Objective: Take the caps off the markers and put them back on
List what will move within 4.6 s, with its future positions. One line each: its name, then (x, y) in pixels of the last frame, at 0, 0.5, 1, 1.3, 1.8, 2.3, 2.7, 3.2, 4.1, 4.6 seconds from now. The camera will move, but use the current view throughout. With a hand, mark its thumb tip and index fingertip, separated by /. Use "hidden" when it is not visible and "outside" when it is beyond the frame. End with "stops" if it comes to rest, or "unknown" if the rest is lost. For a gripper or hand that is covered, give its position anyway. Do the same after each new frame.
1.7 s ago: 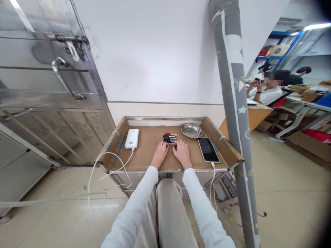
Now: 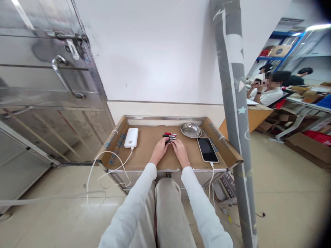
black marker: (170, 141) (170, 141) (166, 138) (156, 138) stops
black marker: (169, 140) (169, 140) (169, 140) (169, 140) (169, 141) (170, 142) (171, 143) (169, 142) (154, 140) (154, 140)
left hand: (169, 144)/(170, 139) (169, 143)/(168, 142) (165, 140)/(164, 138) (160, 139)/(160, 138) (166, 143)/(167, 143) (168, 144)/(169, 144) (171, 146)/(171, 142) (169, 143)/(168, 142) stops

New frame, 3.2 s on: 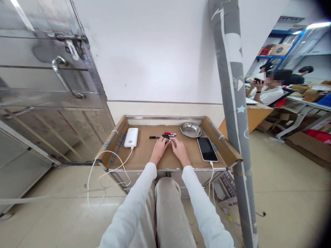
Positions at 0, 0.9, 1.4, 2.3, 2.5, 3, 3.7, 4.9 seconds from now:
black marker: (169, 141) (154, 139) stops
black marker: (169, 138) (169, 138) (170, 138) (169, 140) (170, 141) (171, 139) (166, 141) (154, 142)

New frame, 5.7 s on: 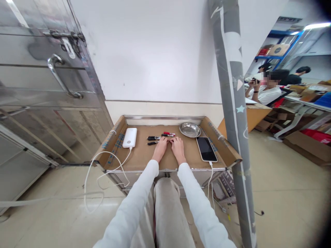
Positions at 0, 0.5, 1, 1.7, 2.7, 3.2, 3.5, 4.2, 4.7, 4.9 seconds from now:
red marker: (169, 133) (169, 133) (169, 133) (169, 133) (169, 133) (169, 133) (169, 133) (170, 133) (171, 140) (170, 139)
black marker: (168, 136) (168, 136) (167, 141) (154, 144) stops
left hand: (168, 141)/(169, 141) (167, 140)/(170, 135) (168, 143)/(166, 142) (156, 145)/(157, 143) (165, 142)/(168, 140) (165, 140)/(168, 139) (165, 141)/(168, 140) (172, 138)/(174, 133) (170, 143)/(171, 142) (168, 141)/(169, 139)
right hand: (172, 141)/(171, 141) (175, 140)/(173, 140) (175, 140)/(173, 139) (170, 140)/(167, 134) (174, 140)/(173, 137) stops

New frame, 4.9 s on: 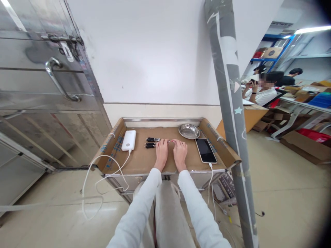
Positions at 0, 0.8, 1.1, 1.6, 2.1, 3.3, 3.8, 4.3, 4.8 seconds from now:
red marker: (170, 141) (152, 150) (151, 146) (151, 147) (151, 147) (173, 140) (169, 140) (167, 138) (167, 138)
left hand: (168, 143)/(169, 141) (157, 149)/(157, 146) (158, 147)/(158, 144) (166, 149)/(167, 149) (167, 148)/(168, 149) (171, 136)/(169, 132) (164, 142)/(166, 140) (167, 146)/(168, 144) (164, 140)/(163, 139)
right hand: (176, 143)/(173, 141) (172, 148)/(170, 143) (172, 148)/(170, 144) (172, 148)/(170, 144) (172, 147)/(170, 144) (175, 140)/(173, 141) (173, 142)/(170, 140) (170, 146)/(168, 146) (173, 141)/(168, 140)

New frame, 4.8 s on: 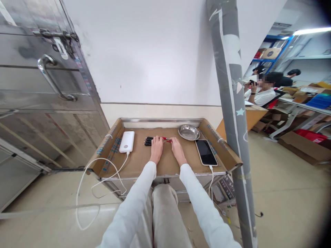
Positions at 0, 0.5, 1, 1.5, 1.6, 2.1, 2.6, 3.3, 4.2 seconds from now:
black marker: (151, 145) (152, 144) (154, 147) (167, 143) (167, 143) (164, 143) (164, 143) (166, 141) (167, 142)
left hand: (163, 141)/(163, 140) (151, 147)/(151, 144) (155, 148)/(155, 147) (166, 141)/(165, 138) (166, 140)/(165, 137) (158, 140)/(158, 138) (157, 140)/(158, 139) (162, 144)/(165, 143) (165, 144)/(165, 144)

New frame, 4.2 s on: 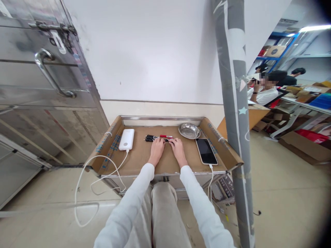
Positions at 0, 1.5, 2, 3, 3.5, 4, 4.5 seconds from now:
black marker: (151, 141) (163, 142) (165, 141) stops
left hand: (165, 142)/(165, 142) (164, 144)/(164, 142) (161, 141)/(161, 137) (158, 139)/(160, 138) (163, 142)/(166, 143) stops
right hand: (170, 142)/(168, 142) (168, 146)/(164, 140) (168, 144)/(165, 141) (171, 143)/(169, 142) (166, 147)/(163, 147) (169, 144)/(165, 143) (171, 144)/(167, 141)

